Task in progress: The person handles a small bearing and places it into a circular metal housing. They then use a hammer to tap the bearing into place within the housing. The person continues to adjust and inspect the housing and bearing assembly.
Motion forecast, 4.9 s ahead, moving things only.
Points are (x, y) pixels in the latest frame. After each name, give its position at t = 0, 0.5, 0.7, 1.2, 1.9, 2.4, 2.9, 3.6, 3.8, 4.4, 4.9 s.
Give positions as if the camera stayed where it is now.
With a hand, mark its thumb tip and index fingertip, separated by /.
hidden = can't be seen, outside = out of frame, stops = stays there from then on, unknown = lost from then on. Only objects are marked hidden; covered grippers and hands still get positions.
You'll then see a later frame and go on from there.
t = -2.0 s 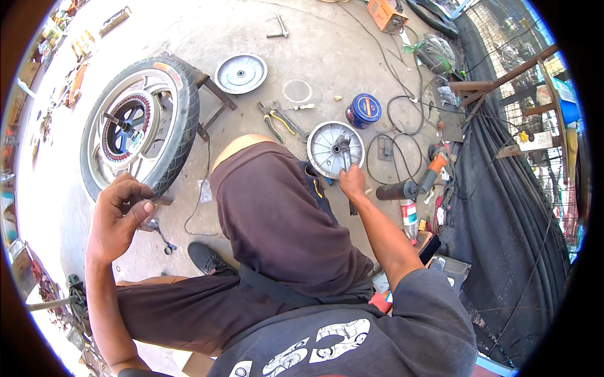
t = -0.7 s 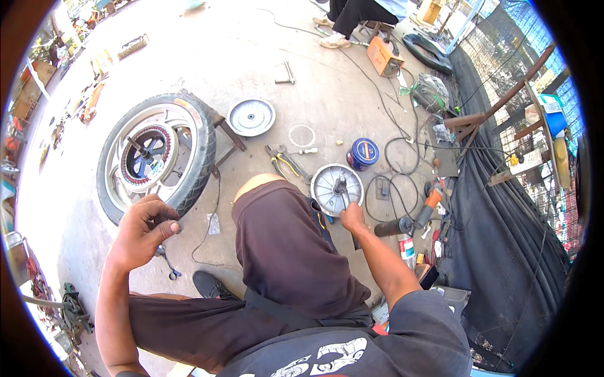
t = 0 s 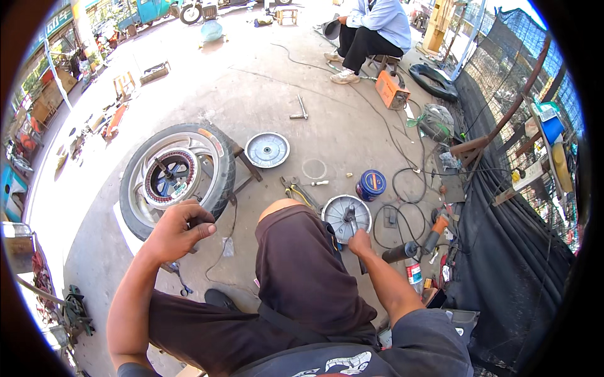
left hand: (214, 229)/(211, 223) (237, 222)/(233, 216) (253, 216)/(249, 212) (286, 199)/(282, 198) (312, 218)/(306, 224) (325, 232)/(319, 239) (334, 235)/(321, 235) (337, 239)/(330, 240) stops
right hand: (353, 238)/(357, 236) (353, 238)/(355, 235) (351, 239)/(355, 237) (350, 240)/(354, 237) (350, 245)/(357, 243) (349, 245)/(356, 248) (348, 247)/(352, 251) (349, 240)/(355, 247) (352, 235)/(357, 243) (356, 234)/(360, 245) (357, 238)/(362, 249)

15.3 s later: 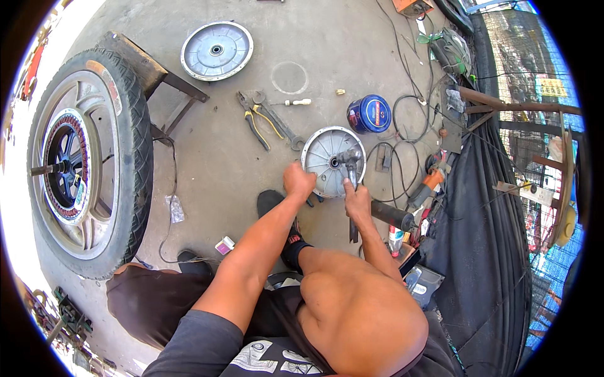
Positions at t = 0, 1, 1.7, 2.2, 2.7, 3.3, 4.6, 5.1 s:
ball-peen hammer: (352, 178) (349, 191) (348, 182) (358, 202) (349, 216) hidden hidden hidden
ribbed metal hub cover with sprocket: (333, 162) (332, 162) (332, 161) (331, 161) (331, 162) (298, 143) (291, 119) (245, 108)
left hand: (312, 174)/(304, 170) (311, 171)/(303, 167) (311, 172)/(302, 170) (312, 174)/(306, 175) (316, 169)/(314, 174) (278, 154)/(279, 165) (215, 192)/(203, 182) (135, 194)/(139, 172)
right hand: (345, 180)/(349, 196) (343, 192)/(345, 205) (341, 183)/(343, 194) (351, 203)/(348, 217) (343, 234)/(340, 244) (339, 227)/(337, 232) (361, 89)/(317, 113) (427, 64)/(356, 104)

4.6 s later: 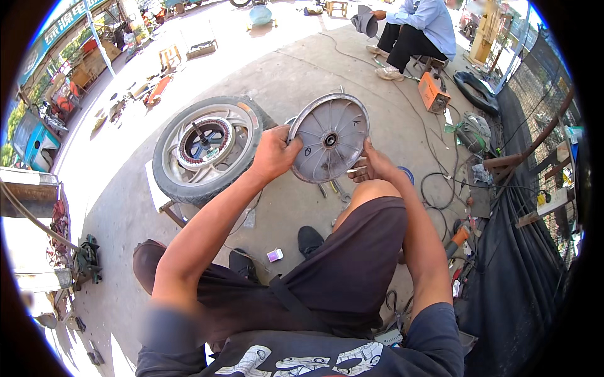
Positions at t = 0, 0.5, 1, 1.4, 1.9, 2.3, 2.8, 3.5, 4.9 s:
ribbed metal hub cover with sprocket: (329, 139) (307, 115) (304, 121) (294, 131) (291, 135) (308, 129) (348, 135) (367, 179) (360, 192)
left hand: (297, 138)/(292, 141) (274, 126)/(273, 128) (255, 132)/(272, 115) (256, 145)/(274, 128) (250, 147)/(268, 129) (227, 142)/(230, 118) (195, 142)/(187, 127) (191, 153)/(186, 142) (199, 155)/(196, 146)
right hand: (366, 135)/(350, 156) (362, 101)/(353, 130) (343, 89)/(336, 98) (343, 101)/(336, 105) (339, 102)/(331, 108) (349, 97)/(343, 102) (381, 109)/(380, 114) (381, 177)/(384, 178) (363, 229)/(367, 229)

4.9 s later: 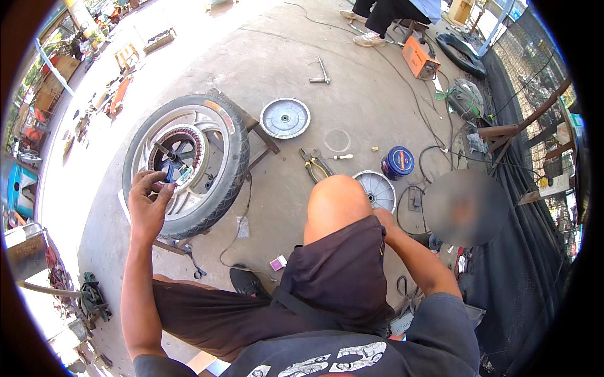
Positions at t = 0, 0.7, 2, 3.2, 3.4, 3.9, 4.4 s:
smooth silver hub cover with bearing: (285, 118) (285, 118) (310, 109) (329, 134) (324, 121) (298, 125) (287, 115)
left hand: (172, 188)/(165, 176) (175, 197)/(169, 182) (195, 211)/(187, 194) (194, 197)/(187, 186) (193, 192)/(188, 183) (196, 185)/(190, 180) (211, 178)/(207, 173)
right hand: (366, 219)/(369, 217) (324, 158)/(322, 160) (326, 110)/(330, 113) (349, 121)/(356, 129) (346, 103)/(355, 115) (336, 105)/(341, 122) (335, 98)/(332, 115)

